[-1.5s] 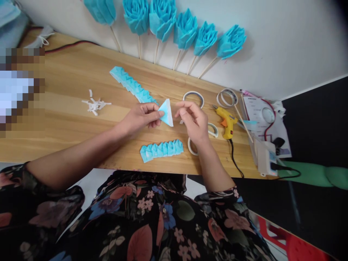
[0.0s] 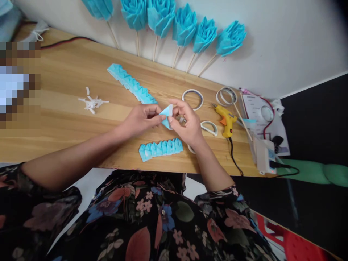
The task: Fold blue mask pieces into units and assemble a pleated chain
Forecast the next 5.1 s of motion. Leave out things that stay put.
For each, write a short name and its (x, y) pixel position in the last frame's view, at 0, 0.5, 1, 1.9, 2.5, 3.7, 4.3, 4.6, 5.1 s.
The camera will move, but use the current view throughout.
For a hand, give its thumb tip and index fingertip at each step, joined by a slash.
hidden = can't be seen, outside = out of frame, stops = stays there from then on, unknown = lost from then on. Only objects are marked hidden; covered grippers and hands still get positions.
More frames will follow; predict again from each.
folded blue mask piece: (167, 116) (165, 113) (164, 109) (166, 111) (166, 119) (165, 118) (165, 118) (163, 115) (163, 115)
right hand: (170, 118)/(167, 101) (185, 108)/(182, 97) (166, 118)/(165, 119) (165, 116)/(163, 107) (169, 115)/(167, 116) (174, 109)/(168, 119) (165, 118)/(171, 122) (195, 100)/(188, 103) (184, 123)/(181, 123)

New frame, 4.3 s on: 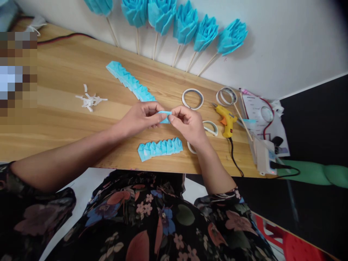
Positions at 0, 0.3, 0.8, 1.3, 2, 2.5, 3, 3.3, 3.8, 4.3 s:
small white tape piece: hidden hidden hidden (189, 115) (166, 113) (166, 115) (163, 114) hidden hidden hidden
right hand: (165, 116)/(171, 121) (196, 98)/(189, 102) (184, 122)/(181, 122) (190, 116)/(188, 117) (174, 116)/(168, 116) (171, 117)/(166, 117) (177, 118)/(164, 115) (169, 119)/(164, 107) (171, 117)/(168, 102) (170, 116)/(167, 101)

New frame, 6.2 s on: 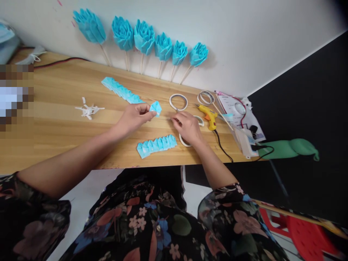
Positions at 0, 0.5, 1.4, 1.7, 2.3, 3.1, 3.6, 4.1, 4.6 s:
folded blue mask piece: (156, 108) (158, 110) (160, 114) (159, 114) (156, 115) (154, 105) stops
small white tape piece: (170, 115) (169, 113) (167, 114) (164, 113) (161, 110) (158, 105) (157, 108) (156, 107) (159, 105)
left hand: (157, 113)/(149, 118) (158, 116)/(152, 123) (160, 119)/(153, 127) (160, 119)/(153, 127) (158, 118)/(153, 125) (156, 109)/(149, 118) stops
right hand: (174, 119)/(171, 121) (173, 112)/(169, 114) (170, 112)/(164, 113) (168, 113)/(162, 114) (171, 117)/(158, 116) (166, 107)/(160, 103) (162, 110)/(158, 110) (162, 109)/(158, 109) (163, 105)/(161, 109)

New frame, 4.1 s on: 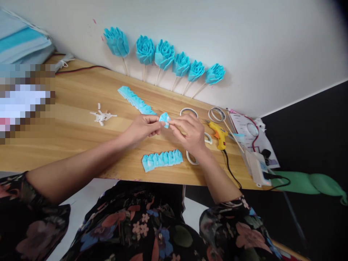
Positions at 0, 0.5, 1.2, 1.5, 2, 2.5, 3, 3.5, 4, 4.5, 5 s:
folded blue mask piece: (164, 120) (164, 120) (163, 125) (164, 127) (164, 126) (164, 124) (166, 127) (164, 125) (166, 129) (168, 123) (169, 126)
small white tape piece: (167, 122) (170, 119) (174, 120) (169, 123) (167, 124) (166, 123) (169, 126) (168, 125) hidden hidden hidden
left hand: (166, 124)/(158, 132) (168, 125)/(158, 132) (165, 126)/(160, 131) (167, 127)/(161, 133) (168, 127)/(161, 133) (166, 124)/(161, 131) (169, 128)/(161, 135) (170, 130)/(161, 133) (171, 133)/(162, 136) (168, 129)/(158, 133) (168, 131)/(159, 134)
right hand: (172, 125)/(168, 124) (173, 120)/(171, 123) (179, 122)/(176, 125) (175, 125)/(171, 127) (173, 126)/(169, 129) (175, 125)/(169, 120) (167, 130)/(165, 116) (170, 126)/(166, 116) (170, 126)/(165, 119) (170, 125)/(166, 115) (176, 120)/(168, 114)

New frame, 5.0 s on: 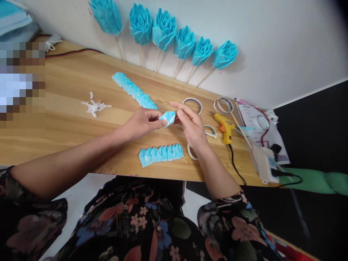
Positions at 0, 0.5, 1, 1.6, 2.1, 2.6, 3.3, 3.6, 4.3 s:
folded blue mask piece: (168, 117) (169, 122) (172, 126) (169, 117) (168, 114) stops
right hand: (176, 111)/(168, 104) (169, 116)/(166, 106) (173, 113)/(166, 108) (166, 120)/(164, 106) (168, 120)/(164, 103) (168, 120)/(166, 103) (169, 118)/(166, 105) (167, 120)/(165, 105) (169, 117)/(167, 103)

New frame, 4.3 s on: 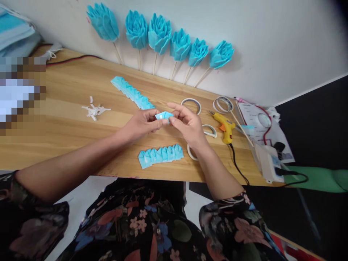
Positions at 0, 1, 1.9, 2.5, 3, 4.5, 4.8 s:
left hand: (169, 123)/(160, 125) (162, 126)/(158, 128) (165, 120)/(160, 121) stops
right hand: (168, 118)/(165, 105) (167, 127)/(159, 112) (171, 121)/(165, 106) (165, 123)/(163, 104) (164, 124)/(162, 104) (163, 125)/(160, 109) (164, 125)/(161, 107)

